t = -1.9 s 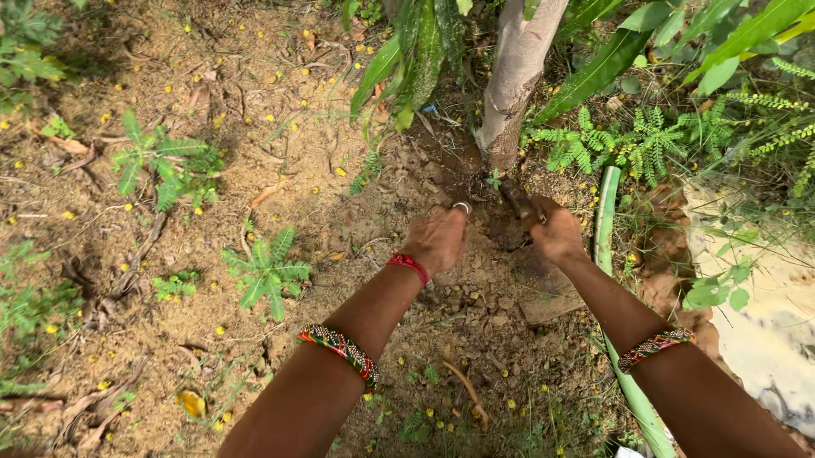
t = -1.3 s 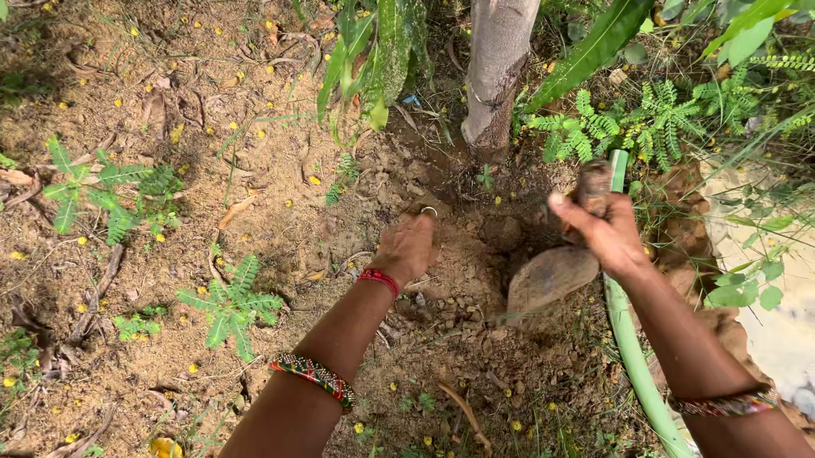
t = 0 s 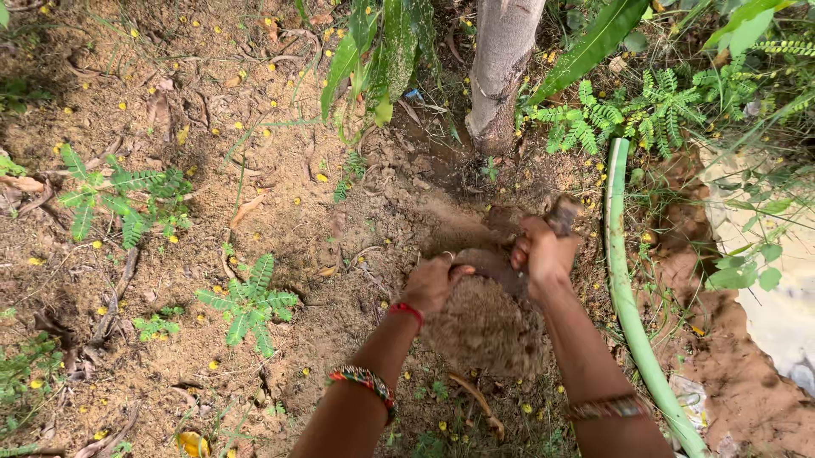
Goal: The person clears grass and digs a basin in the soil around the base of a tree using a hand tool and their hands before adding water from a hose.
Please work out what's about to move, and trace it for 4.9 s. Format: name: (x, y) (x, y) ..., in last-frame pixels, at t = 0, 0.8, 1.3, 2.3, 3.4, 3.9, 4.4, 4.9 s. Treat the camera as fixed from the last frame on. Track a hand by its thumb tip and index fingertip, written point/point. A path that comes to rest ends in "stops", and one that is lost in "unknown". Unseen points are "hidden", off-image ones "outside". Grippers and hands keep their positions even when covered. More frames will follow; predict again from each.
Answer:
short hand hoe with wooden handle: (512, 261) (443, 185) (429, 183) (439, 255) (390, 166) (401, 231) (444, 264) (551, 185)
left hand: (472, 267)/(454, 270) (418, 174)/(401, 186) (412, 197)/(394, 215) (404, 245)/(386, 253) (364, 178)/(357, 192) (375, 236)/(362, 249) (399, 259)/(393, 271) (506, 181)/(489, 197)
right hand: (520, 222)/(524, 230) (447, 128)/(455, 137) (437, 148)/(442, 156) (452, 214)/(457, 216) (396, 134)/(408, 133) (414, 200)/(431, 200) (453, 233)/(457, 243) (567, 145)/(590, 141)

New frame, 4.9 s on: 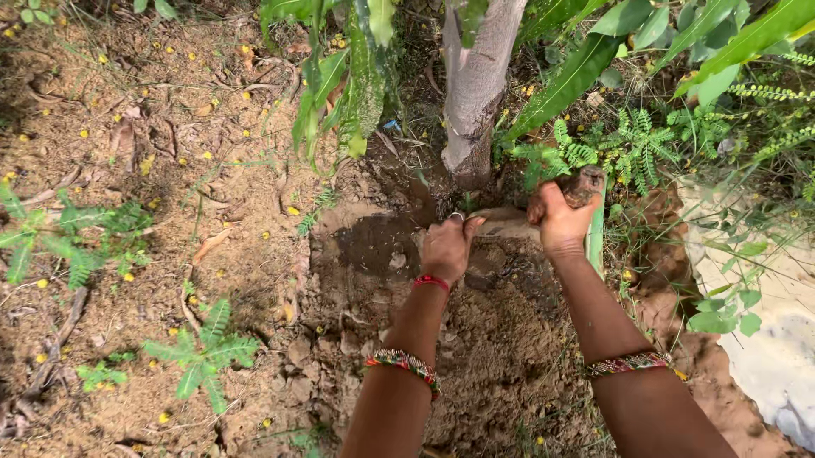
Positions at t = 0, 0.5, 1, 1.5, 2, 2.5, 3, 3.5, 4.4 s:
short hand hoe with wooden handle: (525, 221) (519, 245) (539, 288) (553, 375) (512, 236) (469, 266) (462, 285) (490, 337) (473, 252)
left hand: (481, 215)/(465, 230) (481, 241)/(460, 261) (493, 297)/(473, 307) (505, 349)/(479, 355) (455, 228)/(440, 227) (426, 273)/(411, 285) (427, 295)/(409, 322) (445, 338)/(414, 356) (408, 237)/(393, 232)
right hand: (540, 181)/(562, 177) (526, 192)/(547, 195) (560, 258)/(584, 260) (588, 360)/(587, 375) (548, 190)/(548, 206) (471, 211)/(476, 222) (465, 236)/(469, 243) (514, 316)/(517, 325) (511, 220)/(517, 238)

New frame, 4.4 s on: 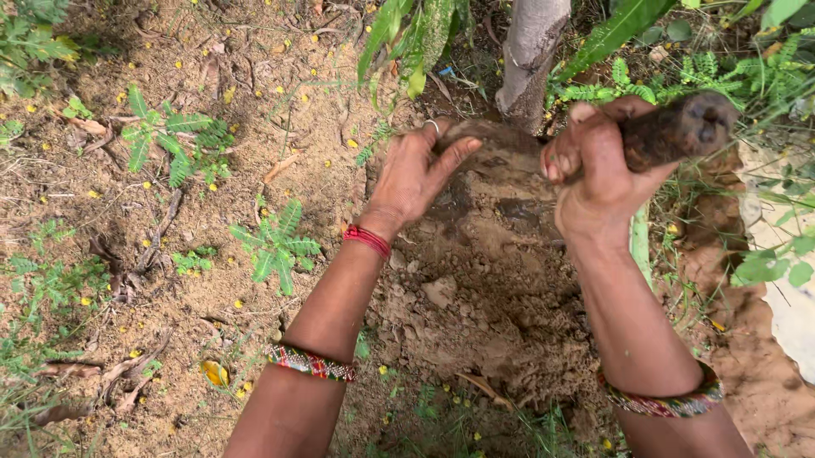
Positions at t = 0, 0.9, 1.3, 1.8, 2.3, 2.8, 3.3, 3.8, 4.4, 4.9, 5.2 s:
short hand hoe with wooden handle: (535, 163) (461, 223) (427, 233) (532, 171) (515, 165) (501, 183) (503, 213) (525, 227) (370, 186) (445, 134) (388, 79)
left hand: (471, 151)/(455, 152) (430, 235)/(404, 244) (395, 236)/(380, 243) (468, 153)/(453, 161) (478, 165)/(460, 191) (469, 184)/(446, 206) (474, 213)/(448, 234) (488, 229)/(457, 257) (342, 179)/(340, 189) (386, 165)/(384, 146) (363, 97)/(346, 95)
right hand: (581, 119)/(584, 139) (476, 185)/(475, 186) (445, 206)/(447, 207) (584, 87)/(570, 115) (533, 92)/(541, 109) (502, 103)/(509, 114) (502, 147)/(501, 154) (523, 146)/(526, 162) (360, 77)/(376, 101) (474, 40)/(466, 77) outside/(398, 21)

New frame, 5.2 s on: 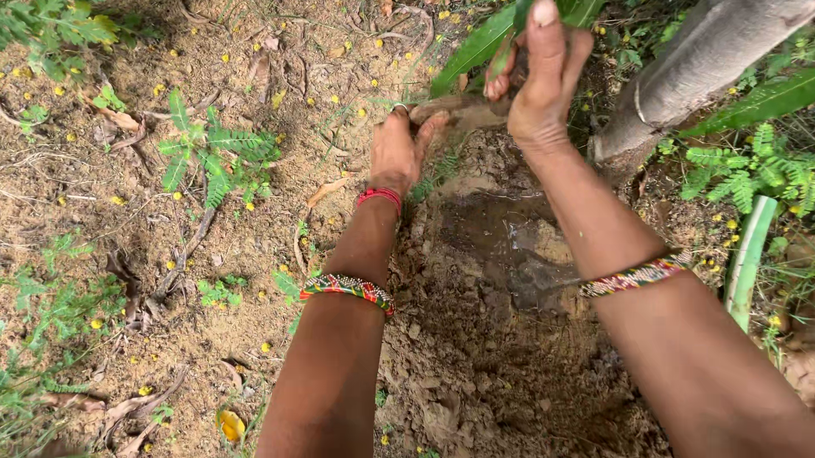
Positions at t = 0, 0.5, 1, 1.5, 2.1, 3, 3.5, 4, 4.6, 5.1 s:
short hand hoe with wooden handle: (481, 112) (455, 125) (478, 166) (488, 188) (524, 243) (546, 265) (455, 130) (599, 242) (622, 320) (622, 320)
left hand: (440, 122)/(417, 113) (431, 129)/(401, 150) (452, 172)/(418, 189) (457, 197)/(418, 209) (473, 242)/(445, 241) (500, 251)/(456, 256) (431, 104)/(419, 116) (467, 234)/(439, 214) (459, 200)/(450, 196) (448, 206)/(437, 216)
right hand: (544, 26)/(518, 51) (463, 6)/(473, 42) (499, 50)/(501, 89) (512, 73)/(512, 115) (577, 140)/(565, 178) (566, 175)/(569, 208) (522, 34)/(498, 69) (732, 161)/(698, 187) (565, 267)/(646, 238) (442, 277)/(486, 211)

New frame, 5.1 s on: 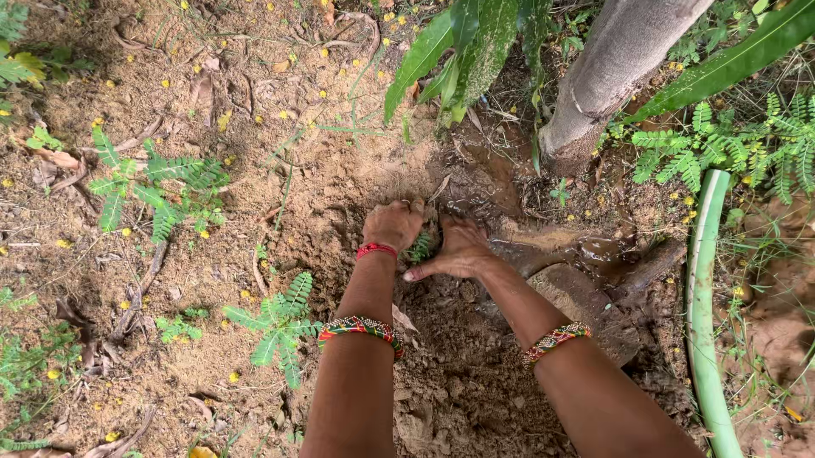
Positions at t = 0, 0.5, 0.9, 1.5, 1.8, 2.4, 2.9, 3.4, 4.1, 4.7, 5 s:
left hand: (411, 208)/(403, 220) (445, 246)/(414, 261) (351, 153)/(341, 160) (425, 193)/(433, 174) (475, 208)/(478, 174) (478, 224)/(472, 206) (456, 256)/(453, 244) (438, 293)/(432, 271) (327, 220)/(332, 226) (405, 196)/(399, 189) (401, 221)/(392, 219)
right hand: (409, 282)/(449, 210) (415, 302)/(440, 279) (329, 198)/(347, 179) (467, 212)/(485, 172) (481, 239)/(500, 185) (482, 253)/(491, 227) (482, 301)/(487, 248) (450, 340)/(462, 294) (322, 269)/(316, 229) (439, 224)/(420, 178) (437, 240)/(422, 201)

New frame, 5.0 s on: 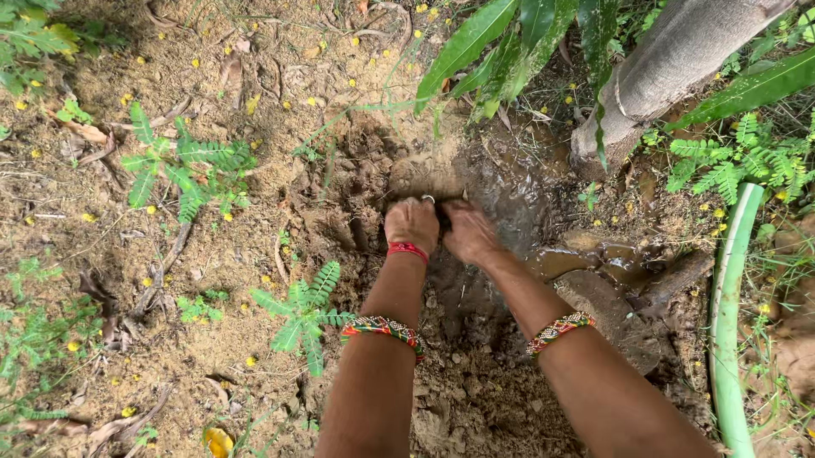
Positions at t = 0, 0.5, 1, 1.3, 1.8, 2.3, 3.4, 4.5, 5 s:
green garden hose: (723, 324) (723, 324) (723, 324) (723, 324) (723, 324) (723, 324) (723, 324) (723, 324) (725, 436)
left hand: (427, 217)/(417, 215) (435, 251)/(425, 248) (408, 291)/(399, 288) (385, 293)/(399, 280) (483, 302)/(472, 294) (483, 318)/(469, 311) (464, 420)/(450, 408) (529, 403)/(504, 376) (536, 391)/(503, 362)
right hand: (464, 239)/(449, 197) (459, 279)/(451, 254) (410, 331)/(428, 316) (395, 339)/(413, 290) (504, 309)/(493, 287) (498, 321)/(497, 315) (521, 434)/(503, 404) (638, 338)/(615, 318) (704, 383)/(733, 361)

